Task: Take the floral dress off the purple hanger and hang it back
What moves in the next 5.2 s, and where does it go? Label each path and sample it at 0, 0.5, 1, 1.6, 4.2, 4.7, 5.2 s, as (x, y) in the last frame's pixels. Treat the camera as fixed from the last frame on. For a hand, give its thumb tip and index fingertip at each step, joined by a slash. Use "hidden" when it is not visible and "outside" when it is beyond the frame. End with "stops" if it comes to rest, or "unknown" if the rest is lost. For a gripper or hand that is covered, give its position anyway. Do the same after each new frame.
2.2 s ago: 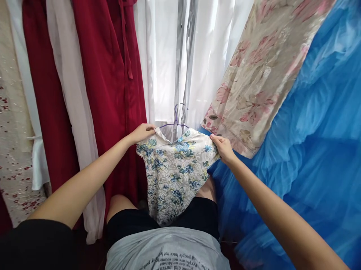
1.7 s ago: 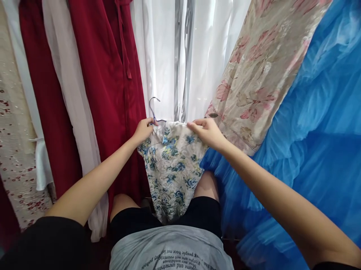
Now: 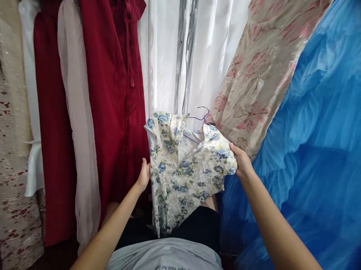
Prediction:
white dress with blue flowers: (185, 171) (177, 177) (176, 182) (173, 177) (195, 186) (195, 215) (186, 211)
purple wire hanger: (200, 127) (181, 136) (183, 144) stops
right hand: (227, 144)/(225, 146) (218, 141)/(215, 142) (240, 159)/(242, 153) (181, 193)/(182, 202) (209, 172)/(205, 173) (210, 190)/(193, 197) (211, 200)/(214, 201)

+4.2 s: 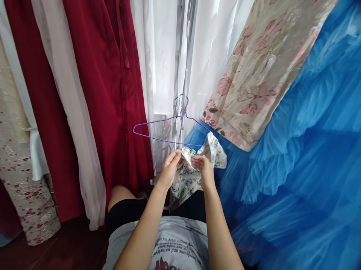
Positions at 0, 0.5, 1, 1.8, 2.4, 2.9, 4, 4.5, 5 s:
white dress with blue flowers: (193, 171) (192, 197) (183, 193) (169, 168) (164, 170) (172, 172) (174, 162) (176, 163) (174, 161)
left hand: (181, 153)/(184, 155) (189, 175)/(190, 188) unknown
right hand: (207, 157)/(203, 158) (207, 174)/(190, 181) (208, 183)/(211, 184) (191, 143)/(199, 147) (186, 148)/(194, 153) (201, 149)/(207, 132) unknown

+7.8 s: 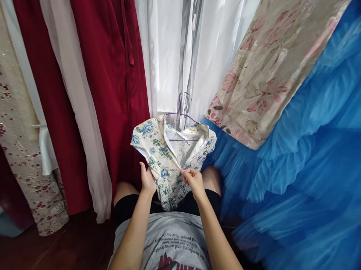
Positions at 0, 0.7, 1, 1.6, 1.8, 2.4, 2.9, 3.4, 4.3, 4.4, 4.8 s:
white dress with blue flowers: (170, 161) (176, 159) (175, 157) (175, 155) (176, 162) (175, 157) (182, 160) (181, 182) (197, 174) (201, 170) (187, 159)
left hand: (157, 159)/(161, 156) (181, 177)/(181, 179) (179, 178)/(178, 178) (178, 168)/(180, 167) (176, 135)/(180, 129) (151, 106)/(153, 108) (150, 152)/(150, 152) (188, 152)/(189, 152) (187, 166)/(183, 169) (191, 164)/(188, 168) (177, 147)/(174, 152)
right hand: (181, 170)/(184, 176) (180, 172)/(182, 180) (177, 136)/(178, 143) (184, 139)/(186, 144) (186, 136)/(188, 141) (180, 144)/(183, 150) (194, 151)/(195, 155) (190, 146)/(182, 156) (221, 148)/(221, 146) (221, 139)/(222, 138) (191, 122)/(193, 126)

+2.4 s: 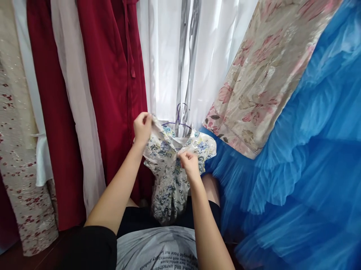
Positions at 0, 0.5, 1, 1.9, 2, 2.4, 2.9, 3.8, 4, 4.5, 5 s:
white dress with blue flowers: (174, 167) (181, 169) (180, 193) (197, 185) (201, 181) (186, 169) (178, 164) (174, 169) (174, 165) (115, 189) (186, 167)
purple wire hanger: (178, 127) (178, 127) (178, 127) (178, 127) (178, 127) (178, 127) (178, 127) (179, 125) (172, 119) (134, 135) (200, 122)
left hand: (151, 117)/(153, 118) (149, 161)/(149, 162) (187, 162)/(188, 161) (186, 177)/(182, 179) (191, 175)/(187, 178) (176, 157)/(173, 162) unknown
right hand: (179, 154)/(182, 159) (193, 160)/(194, 165) (189, 156)/(181, 166) (220, 157)/(220, 156) (219, 149)/(220, 148) (190, 132)/(192, 136) (196, 133)/(196, 132) (208, 130)/(208, 136) (200, 122)/(202, 127) (177, 140)/(178, 134) (226, 135)/(225, 140)

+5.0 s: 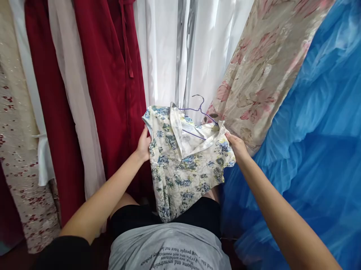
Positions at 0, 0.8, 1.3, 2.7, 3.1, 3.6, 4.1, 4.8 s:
white dress with blue flowers: (184, 165) (182, 172) (180, 168) (177, 172) (177, 172) (182, 171) (182, 170) (180, 164)
purple wire hanger: (197, 120) (184, 129) (186, 132) stops
left hand: (147, 126)/(163, 134) (159, 170)/(158, 165) (164, 178)/(162, 173) (161, 179)/(159, 172) (159, 178)/(157, 172) (170, 187)/(168, 185) (184, 189)/(184, 192) (181, 190)/(181, 192)
right hand: (224, 133)/(223, 138) (221, 134)/(219, 136) (180, 175)/(181, 180) (187, 181)/(187, 186) (189, 187)/(190, 194) (186, 190)/(183, 195) (190, 185)/(187, 191) (194, 135)/(192, 137)

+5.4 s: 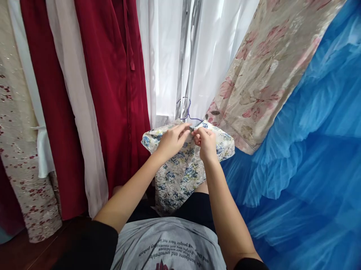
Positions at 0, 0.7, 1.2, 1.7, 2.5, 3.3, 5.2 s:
white dress with blue flowers: (183, 161) (188, 158) (191, 167) (181, 187) (178, 183) (175, 168) hidden
purple wire hanger: (189, 119) (189, 119) (189, 119) (189, 119) (189, 119) (188, 128) hidden
right hand: (196, 132)/(195, 136) (186, 161)/(184, 164) (218, 162)/(215, 159) unknown

